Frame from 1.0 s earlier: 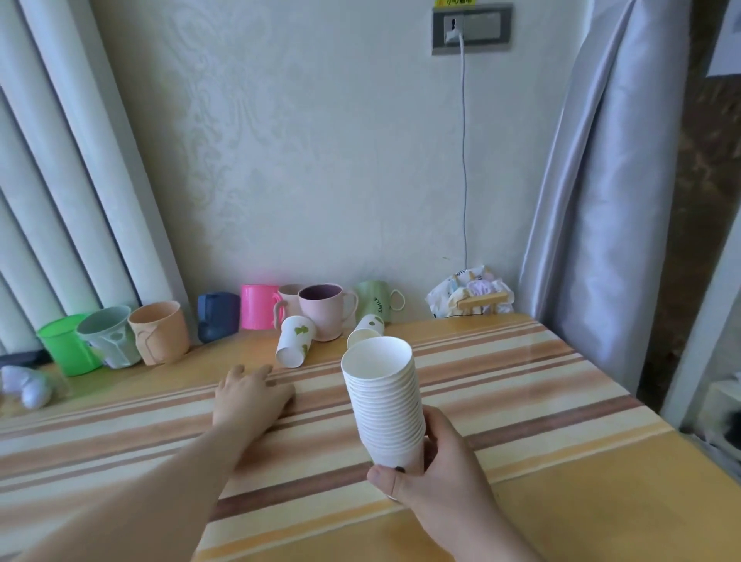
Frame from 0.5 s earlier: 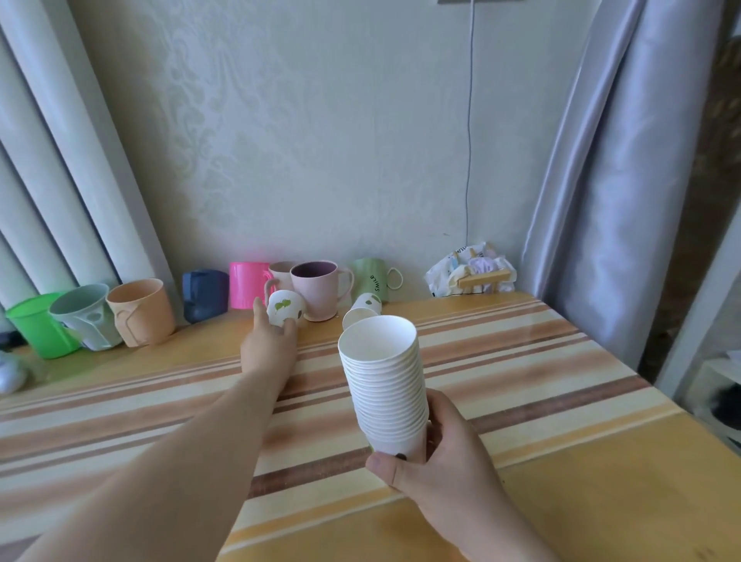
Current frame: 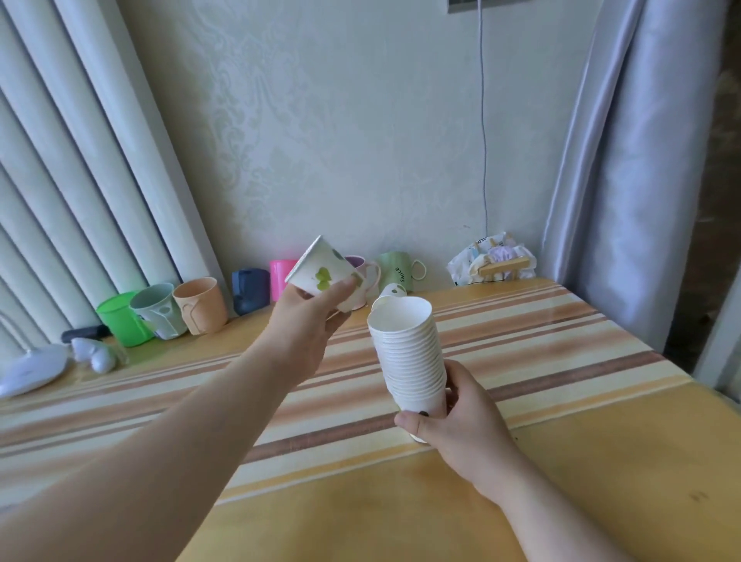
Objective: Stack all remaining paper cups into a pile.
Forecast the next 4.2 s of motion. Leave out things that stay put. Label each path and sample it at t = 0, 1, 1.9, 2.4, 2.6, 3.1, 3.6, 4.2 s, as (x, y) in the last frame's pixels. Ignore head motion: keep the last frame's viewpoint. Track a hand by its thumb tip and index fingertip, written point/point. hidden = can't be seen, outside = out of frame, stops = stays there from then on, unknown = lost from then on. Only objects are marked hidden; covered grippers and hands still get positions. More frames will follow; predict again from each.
stack of white paper cups: (410, 357) (408, 361) (303, 364) (293, 349) (290, 349) (292, 349) (293, 349) (302, 349)
white paper cup with green leaf print: (323, 272) (390, 290) hidden hidden hidden hidden hidden hidden
white paper cup with green leaf print: (391, 293) (391, 293) (391, 293) (391, 293) (391, 293) (386, 313) (326, 219) (299, 309)
left hand: (356, 284)/(355, 268) (419, 332)/(412, 292) (339, 408)/(316, 375) (316, 406)/(291, 395) (314, 400)/(288, 393) (317, 399)/(290, 393) (315, 403)/(291, 392) (324, 419)/(302, 394)
right hand: (400, 421)/(416, 375) (398, 422)/(415, 373) (392, 444)/(390, 378) (422, 368)/(420, 332) (431, 316)/(406, 275) (399, 323)/(379, 302) (305, 234)/(311, 222) (285, 398)/(299, 350)

